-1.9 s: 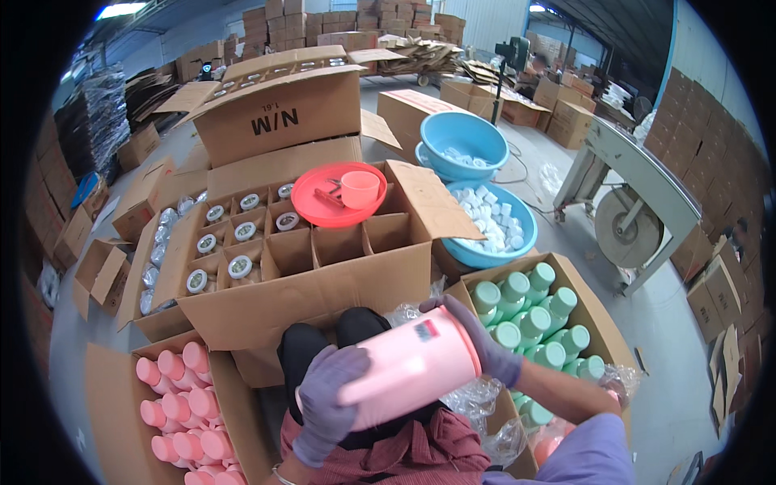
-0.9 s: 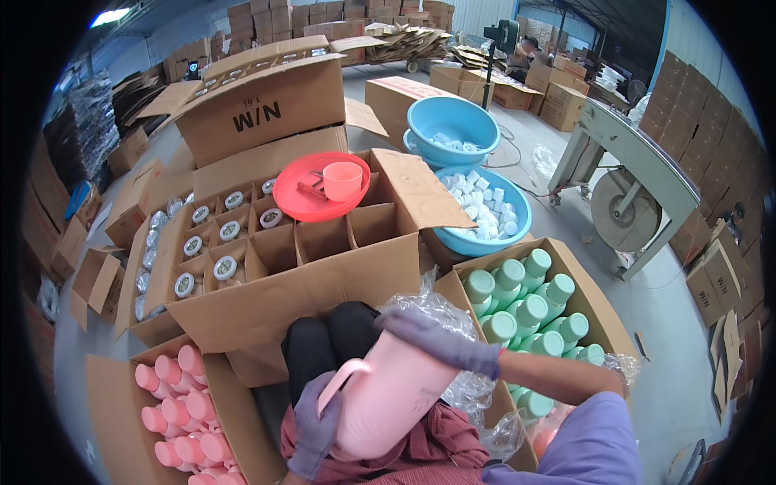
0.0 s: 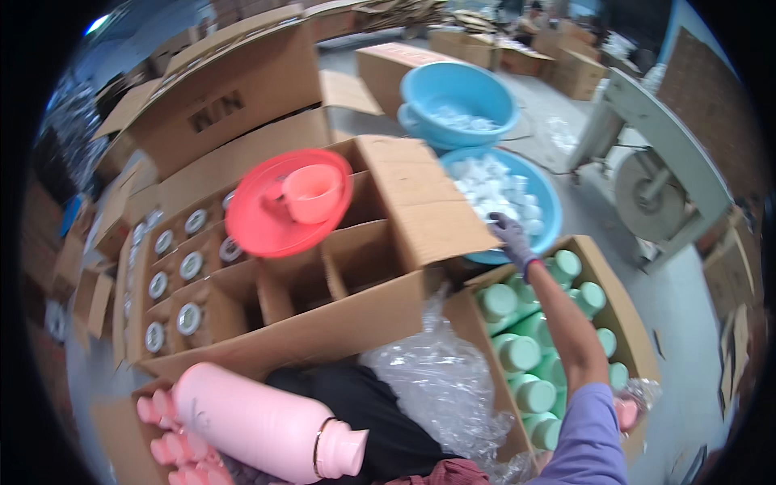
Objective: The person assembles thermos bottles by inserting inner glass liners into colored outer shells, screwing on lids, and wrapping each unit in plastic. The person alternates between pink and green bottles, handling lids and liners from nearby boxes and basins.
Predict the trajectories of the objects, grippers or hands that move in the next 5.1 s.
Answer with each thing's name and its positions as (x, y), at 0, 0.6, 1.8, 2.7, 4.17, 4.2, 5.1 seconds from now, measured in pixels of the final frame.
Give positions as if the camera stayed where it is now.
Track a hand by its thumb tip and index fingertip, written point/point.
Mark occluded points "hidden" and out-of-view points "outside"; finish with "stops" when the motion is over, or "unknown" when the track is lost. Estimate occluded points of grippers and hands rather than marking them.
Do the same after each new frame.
pink thermos bottle: (261, 424) (260, 421) (215, 396) outside outside outside (350, 475)
pink cup lid: (312, 193) (312, 193) (279, 324) (315, 411) (315, 411) (315, 411) (283, 404)
white stopper: hidden (537, 246) (286, 337) hidden hidden hidden hidden
clear plastic bag: hidden hidden hidden hidden (227, 318) (240, 321) (346, 479)
left hand: (229, 445)/(244, 433) (241, 449)/(254, 455) (219, 439)/(230, 419) outside/(302, 484) (244, 321)/(247, 306) (234, 331)/(240, 318) (245, 449)/(245, 432)
right hand: (490, 224)/(491, 219) (531, 254)/(534, 236) (309, 341)/(270, 320) (432, 346)/(448, 324) (338, 321)/(323, 264) (358, 314)/(343, 269) outside

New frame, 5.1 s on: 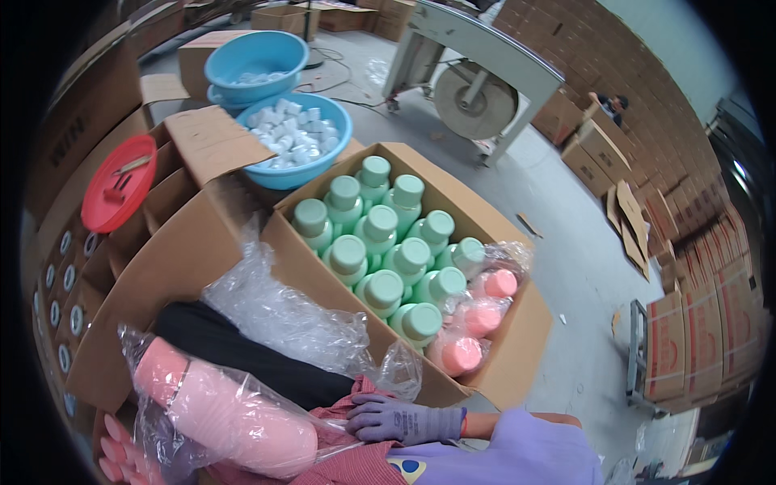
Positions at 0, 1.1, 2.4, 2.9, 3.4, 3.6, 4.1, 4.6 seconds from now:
pink thermos bottle: (236, 418) (226, 305) (412, 300) (412, 300) (412, 300) (412, 300) (429, 320) (401, 341)
pink cup lid: (160, 370) (124, 275) (413, 255) (413, 255) (413, 255) (413, 255) (448, 296) (408, 326)
clear plastic bag: (218, 412) (232, 304) (412, 291) (412, 291) (412, 291) (412, 291) (433, 313) (403, 331)
green thermos bottle: (410, 331) (410, 325) (417, 183) (151, 404) (212, 389) (212, 394) (215, 399) (204, 405)
green cup lid: (422, 321) (421, 307) (583, 260) (269, 417) (106, 180) (97, 199) stops
left hand: (164, 441)/(157, 423) (182, 369)/(187, 361) (397, 329)/(401, 318) (136, 399)/(125, 386) (116, 386)/(127, 341) (158, 380)/(174, 377) (137, 369)/(147, 350) (152, 361)/(174, 343)
right hand: (377, 442)/(364, 432) (413, 329)/(419, 286) (522, 274)/(539, 223) (284, 431)/(240, 394) (108, 212)/(107, 171) (262, 327)/(249, 302) (417, 354)/(412, 354) (195, 386)/(170, 353)

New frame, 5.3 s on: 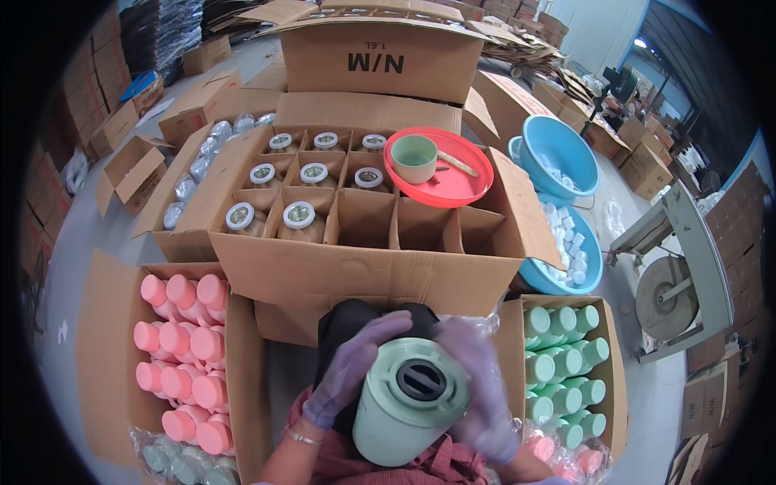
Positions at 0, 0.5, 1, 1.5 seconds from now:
green thermos bottle: (406, 406) (395, 434) (396, 398) (392, 397)
left hand: (379, 349)/(404, 323) (356, 368)/(401, 365) (355, 356)/(380, 329) (320, 352)/(340, 308)
right hand: (437, 421)/(440, 342) (460, 478)/(409, 371) (397, 378)/(402, 293) (445, 326)/(440, 295)

